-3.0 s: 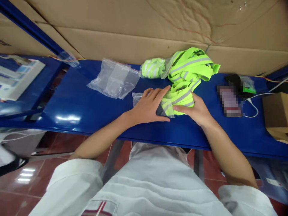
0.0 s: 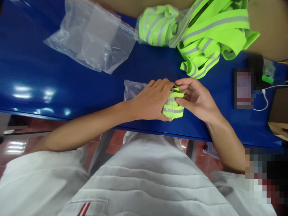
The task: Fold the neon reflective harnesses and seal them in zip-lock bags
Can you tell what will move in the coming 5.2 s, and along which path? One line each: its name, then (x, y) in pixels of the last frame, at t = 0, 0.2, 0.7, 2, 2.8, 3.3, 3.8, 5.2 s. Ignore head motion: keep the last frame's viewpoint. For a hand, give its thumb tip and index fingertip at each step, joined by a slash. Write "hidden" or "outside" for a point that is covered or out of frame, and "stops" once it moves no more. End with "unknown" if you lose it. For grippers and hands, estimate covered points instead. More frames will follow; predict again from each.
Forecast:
neon reflective harness: (173, 104) (174, 102) (168, 99) (173, 104) (172, 98) (173, 101) (160, 82) (173, 118)
clear zip-lock bag: (137, 92) (137, 84) (137, 79) (141, 80) (152, 78) (157, 74) (162, 80) (179, 104)
left hand: (168, 117)/(174, 89) (172, 116)/(181, 85) (178, 97)/(180, 86) (171, 118)/(183, 82) (182, 113)/(187, 81) (180, 115)/(190, 92) (179, 115)/(194, 100) (182, 85)/(180, 88)
right hand: (174, 101)/(174, 86) (176, 104)/(178, 92) (177, 106)/(176, 91) (181, 100)/(170, 96) (170, 108)/(170, 87) (169, 112)/(167, 86) (169, 95)/(175, 93) (215, 93)/(210, 90)

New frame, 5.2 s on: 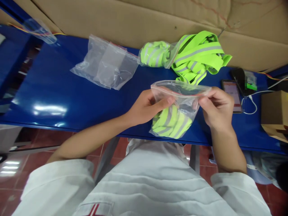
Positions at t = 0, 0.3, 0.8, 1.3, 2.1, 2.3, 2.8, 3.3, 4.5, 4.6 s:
neon reflective harness: (171, 122) (170, 114) (164, 113) (163, 114) (160, 121) (161, 122) (162, 122) (162, 123) (163, 126) (163, 128)
clear zip-lock bag: (175, 111) (173, 105) (169, 104) (168, 106) (168, 115) (168, 114) (168, 114) (167, 116) (169, 120) (170, 121)
left hand: (175, 97)/(175, 99) (171, 91)/(172, 92) (164, 77)/(170, 83) (166, 83)/(163, 85) (174, 91)/(170, 94) (172, 89)/(165, 94) (170, 89)/(167, 91) (174, 94)/(169, 95) (173, 96)/(173, 98) (174, 100)/(175, 101)
right hand: (200, 101)/(198, 99) (191, 93)/(195, 96) (194, 90)/(196, 93) (191, 92)/(192, 91) (187, 109)/(185, 108) (187, 106)/(190, 107) (185, 104)/(186, 101) (181, 103)/(183, 104) (177, 104)/(177, 99) (180, 103)/(177, 102)

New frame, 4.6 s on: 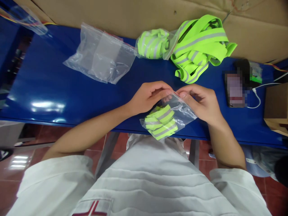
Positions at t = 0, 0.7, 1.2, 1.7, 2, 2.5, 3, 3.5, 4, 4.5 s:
neon reflective harness: (161, 122) (158, 125) (156, 124) (158, 120) (158, 120) (158, 119) (159, 120) (158, 122) (159, 115) (160, 113)
clear zip-lock bag: (169, 115) (164, 121) (163, 119) (166, 113) (166, 111) (165, 112) (164, 115) (163, 115) (164, 107) (164, 103)
left hand: (173, 92)/(174, 94) (173, 102)/(179, 83) (176, 103)/(178, 90) (173, 93)/(170, 92) (172, 90)/(167, 91) (171, 88)/(167, 90) (175, 96)/(169, 95) (174, 96)/(170, 95) (166, 78)/(169, 82) (162, 70)/(166, 76)
right hand: (178, 96)/(176, 95) (172, 107)/(174, 104) (185, 95)/(182, 97) (178, 99)/(179, 100) (179, 97)/(179, 98) (175, 100)/(177, 98) (174, 98)/(176, 99) (173, 98)/(175, 98) (180, 91)/(182, 91) (184, 88)/(184, 88)

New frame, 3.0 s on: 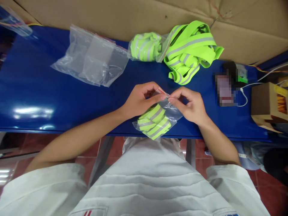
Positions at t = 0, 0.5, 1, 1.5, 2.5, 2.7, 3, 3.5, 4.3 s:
neon reflective harness: (154, 122) (153, 124) (153, 117) (155, 115) (157, 44) (132, 10) (125, 13) (109, 31) (109, 31)
clear zip-lock bag: (159, 116) (158, 117) (158, 109) (158, 105) hidden (147, 3) (137, 4) (116, 29) (116, 29)
clear zip-lock bag: hidden hidden hidden hidden hidden hidden hidden (89, 62) (47, 49)
left hand: (169, 97)/(163, 96) (168, 98)/(165, 97) (159, 80)/(163, 84) (156, 73)/(160, 78) (147, 62)/(143, 36) (131, 23)/(135, 1) (127, 18)/outside (122, 62)/(110, 36) (52, 66)/(52, 68)
right hand: (169, 99)/(170, 101) (167, 100)/(169, 99) (174, 93)/(176, 93) (178, 89)/(178, 90) (206, 71)/(199, 74) (193, 75)/(186, 78) (174, 88)/(171, 88) (165, 99)/(162, 98) (161, 104)/(158, 104)

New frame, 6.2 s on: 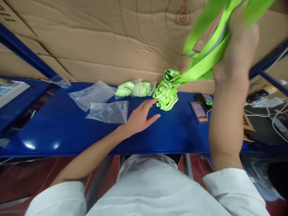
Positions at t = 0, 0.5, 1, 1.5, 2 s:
neon reflective harness: (214, 45) (164, 124) (161, 128) (159, 127) (161, 126)
left hand: (158, 116)/(157, 101) (157, 126)/(154, 104) (138, 118)/(136, 112) (139, 108)/(142, 106) (142, 119)/(145, 113)
right hand: (241, 6)/(218, 13) (178, 121)/(175, 124) (185, 121)/(184, 112) (147, 120)/(142, 104) (147, 119)/(147, 107)

